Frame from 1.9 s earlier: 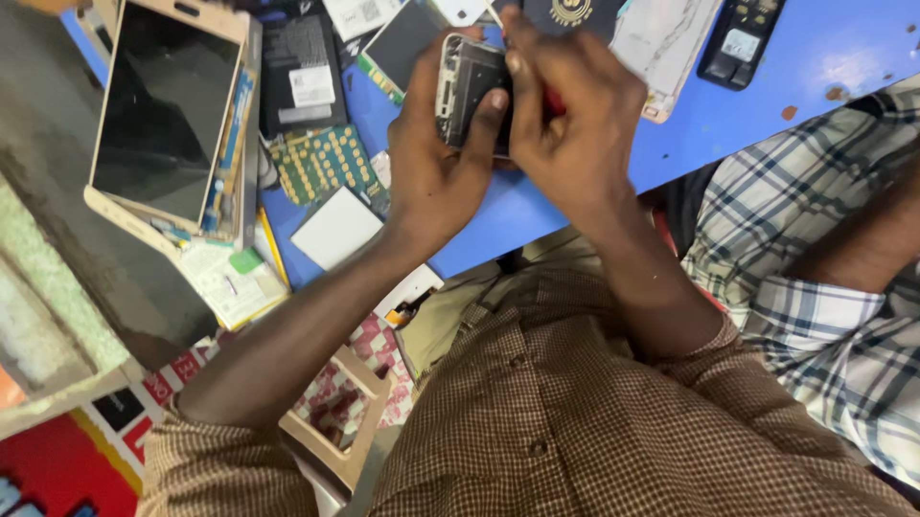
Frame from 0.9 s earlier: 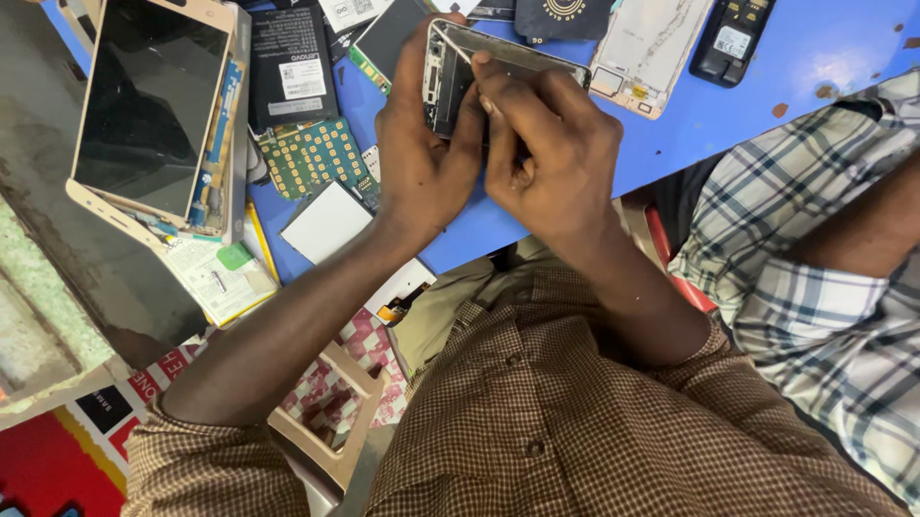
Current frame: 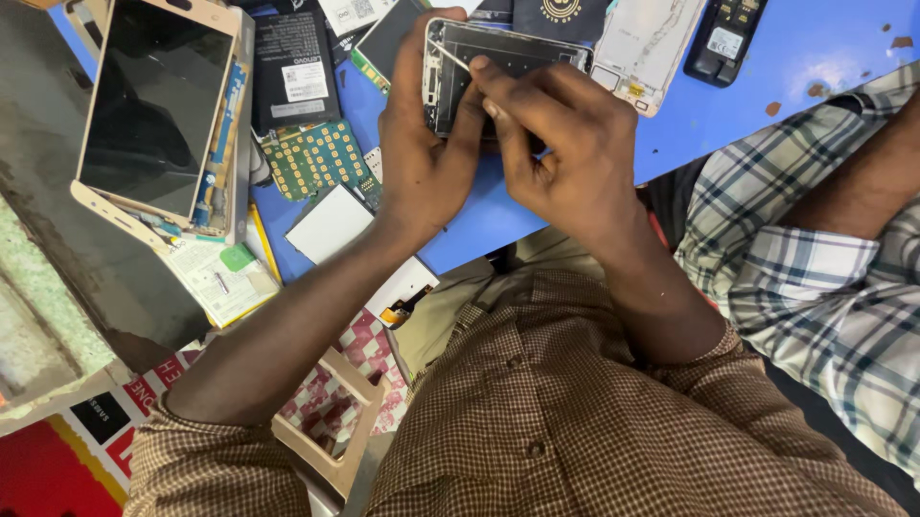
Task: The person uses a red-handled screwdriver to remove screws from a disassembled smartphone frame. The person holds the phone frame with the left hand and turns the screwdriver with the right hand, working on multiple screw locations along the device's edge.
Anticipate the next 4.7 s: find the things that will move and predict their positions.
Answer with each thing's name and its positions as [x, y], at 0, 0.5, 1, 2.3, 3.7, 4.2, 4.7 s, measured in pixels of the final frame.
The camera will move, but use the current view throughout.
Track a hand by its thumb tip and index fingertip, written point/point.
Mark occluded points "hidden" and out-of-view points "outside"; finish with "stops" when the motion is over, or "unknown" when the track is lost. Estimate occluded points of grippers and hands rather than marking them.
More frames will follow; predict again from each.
red-handled screwdriver: [497, 98] [490, 76] [487, 88] [486, 91] [509, 76] [497, 93] [528, 77]
left hand: [473, 86]/[447, 18] [465, 84]/[437, 16] [459, 87]/[432, 24] [465, 83]/[430, 27] [476, 77]/[437, 10] [479, 87]/[460, 17] [487, 81]/[466, 14]
right hand: [496, 97]/[481, 63] [494, 91]/[480, 50] [490, 96]/[472, 60] [489, 96]/[477, 55] [503, 71]/[487, 43] [487, 80]/[471, 49] [524, 72]/[510, 45]

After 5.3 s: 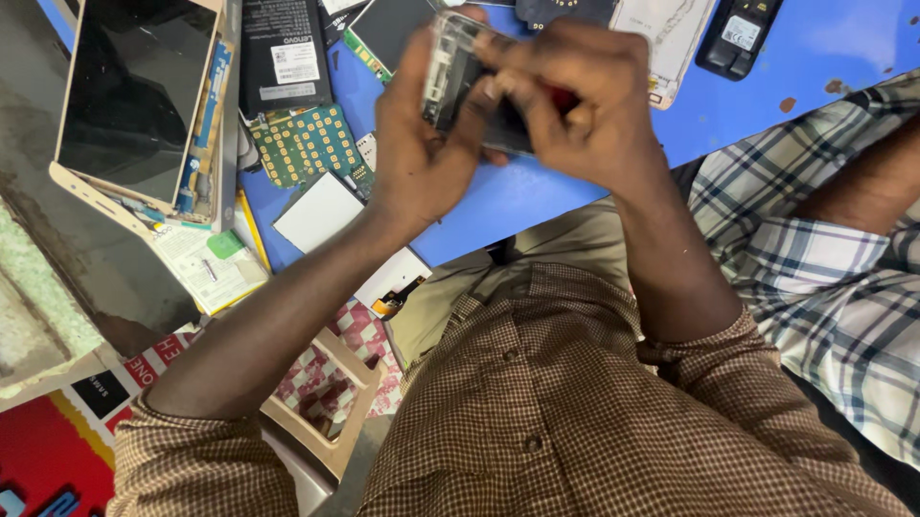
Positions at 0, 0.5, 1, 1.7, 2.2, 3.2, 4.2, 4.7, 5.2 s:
disassembled smartphone frame: [500, 89] [497, 85] [496, 86] [493, 86] [484, 67] stops
red-handled screwdriver: [526, 80] [528, 76] [516, 89] [488, 92] [500, 89] [481, 91] stops
left hand: [488, 83]/[471, 10] [485, 78]/[463, 6] [483, 81]/[461, 4] [459, 85]/[436, 21] [463, 73]/[415, 15] [449, 77]/[401, 21] [448, 84]/[390, 17] [449, 78]/[403, 17] [449, 77]/[407, 28]
right hand: [501, 73]/[489, 46] [519, 72]/[508, 42] [503, 79]/[492, 51] [486, 87]/[474, 52] [496, 79]/[490, 39] [475, 85]/[464, 53] [465, 90]/[449, 52] [469, 88]/[462, 59] [474, 91]/[464, 62]

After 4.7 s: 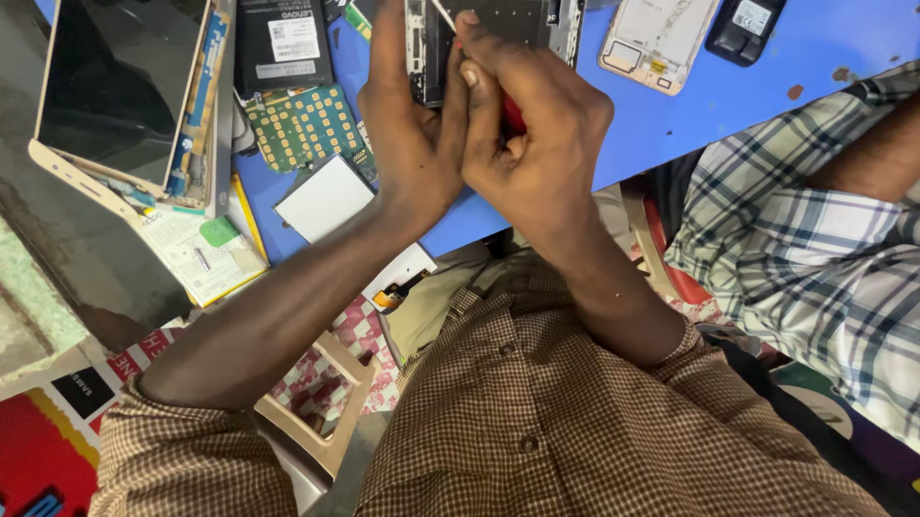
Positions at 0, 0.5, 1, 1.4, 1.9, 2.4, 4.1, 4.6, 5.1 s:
disassembled smartphone frame: [490, 42] [491, 44] [484, 41] [476, 27] [479, 31] [468, 21] hidden outside outside
red-handled screwdriver: [483, 72] [485, 75] [476, 75] [467, 59] [472, 64] [481, 61] [469, 286] [530, 65] outside
phone display panel with white back and orange flex cable: [354, 234] [354, 234] [354, 234] [354, 234] [354, 234] [354, 234] [401, 167] hidden hidden
left hand: [457, 56]/outside [456, 56]/outside [454, 56]/outside [447, 50]/outside [446, 48]/outside [448, 25]/outside outside outside outside
right hand: [479, 66]/[474, 35] [484, 71]/[476, 38] [476, 68]/[468, 35] [462, 60]/[452, 20] [470, 57]/[458, 24] [473, 53]/[479, 15] [472, 204]/[496, 234] unknown

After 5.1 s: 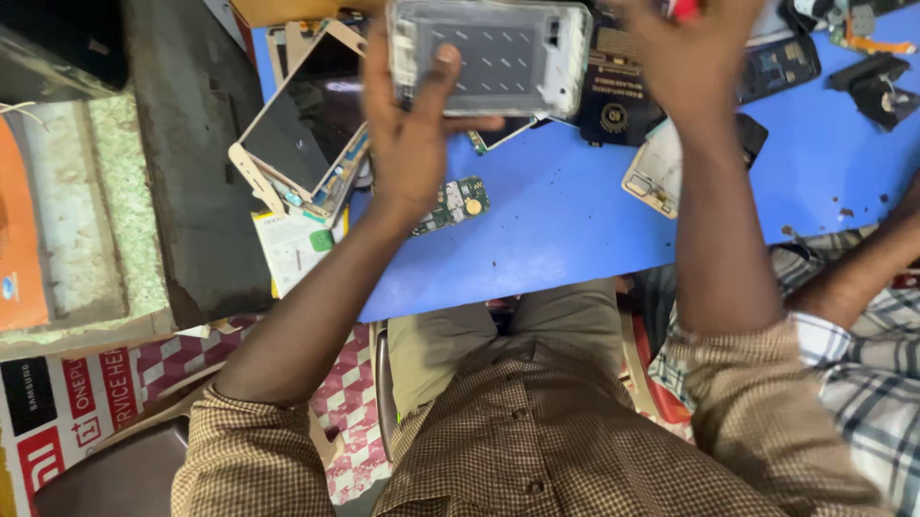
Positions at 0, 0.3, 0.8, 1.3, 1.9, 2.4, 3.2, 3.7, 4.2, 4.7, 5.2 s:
disassembled smartphone frame: [489, 59] [564, 110] [592, 141] [572, 141] [559, 138] [549, 122] [551, 127] [557, 128] [559, 131] [554, 126] [548, 125]
red-handled screwdriver: [681, 9] [648, 159] [584, 168] [578, 171] [568, 177] [563, 238] [548, 233] [541, 234] [541, 233] [558, 191] [537, 197]
left hand: [450, 60]/[399, 1] [514, 110]/[507, 58] [503, 108]/[560, 119] [513, 120]/[551, 137] [532, 111]/[574, 123] [503, 95]/[572, 112] [507, 97]/[576, 124] [510, 99]/[580, 122] [515, 99]/[583, 123] [515, 102]/[572, 108] [517, 109]/[539, 76]
right hand: outside [641, 173]/[649, 148] [566, 169]/[567, 137] [569, 166]/[564, 139] [555, 183]/[552, 155] [537, 234]/[540, 208] [531, 228]/[527, 210] [529, 222]/[530, 201] [527, 219]/[534, 188] [528, 196]/[553, 168] [530, 190]/[537, 169]

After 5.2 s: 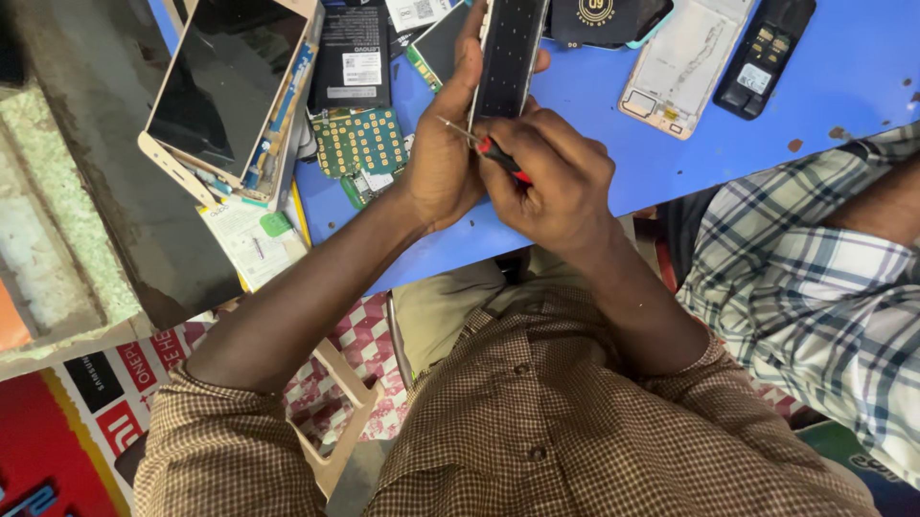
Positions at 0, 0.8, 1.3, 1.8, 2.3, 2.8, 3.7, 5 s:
disassembled smartphone frame: [506, 60] [525, 50] [524, 46] [510, 60] [481, 51] [476, 57] [474, 57] [484, 69]
red-handled screwdriver: [496, 154] [500, 124] [509, 110] [558, 135] [586, 132] [507, 178] [497, 176] [503, 183]
left hand: [458, 49]/outside [474, 52]/[517, 4] [470, 49]/[513, 1] [440, 31]/[537, 32] [409, 18]/[513, 20] [386, 14]/[517, 16] [403, 15]/[513, 24] [417, 26]/[521, 44]
right hand: [488, 147]/[489, 122] [482, 128]/[500, 88] [489, 118]/[505, 92] [539, 133]/[532, 130] [553, 119]/[568, 118] [497, 174]/[465, 143] [496, 179]/[456, 145] [496, 182]/[471, 159]

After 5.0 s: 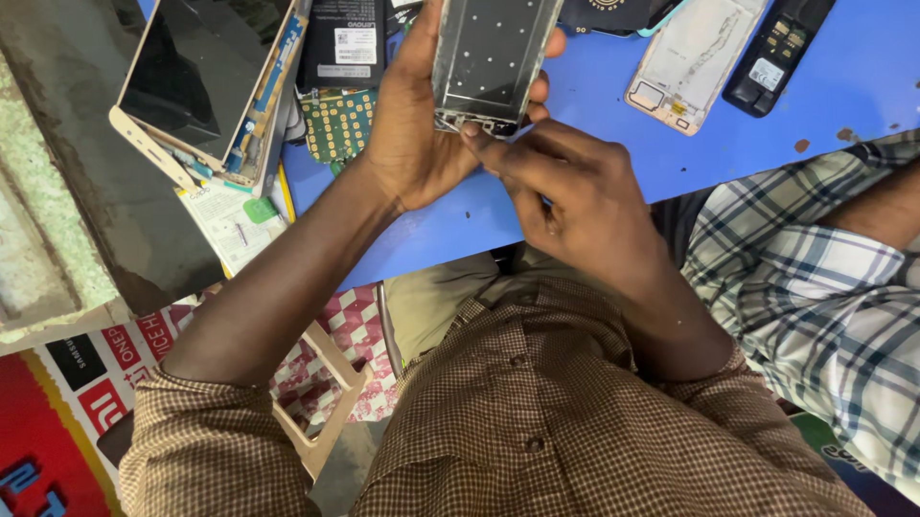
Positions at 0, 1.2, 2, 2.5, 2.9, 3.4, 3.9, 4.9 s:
disassembled smartphone frame: [493, 46] [480, 39] [497, 56] [513, 68] [512, 64] [502, 64] [496, 60] [505, 67]
red-handled screwdriver: [510, 169] [491, 170] [503, 183] [508, 189] [503, 185] [500, 183] [492, 181] [503, 187]
left hand: outside/[533, 20] outside/[522, 16] outside/[536, 36] [448, 3]/[549, 56] [444, 9]/[545, 45] [434, 8]/[536, 41] [430, 7]/[527, 39] [436, 9]/[534, 45]
right hand: [502, 168]/[477, 143] [495, 176]/[464, 136] [501, 176]/[473, 138] [504, 182]/[476, 152] [501, 187]/[473, 151] [493, 180]/[470, 144] [485, 170]/[462, 131] [492, 173]/[472, 140]

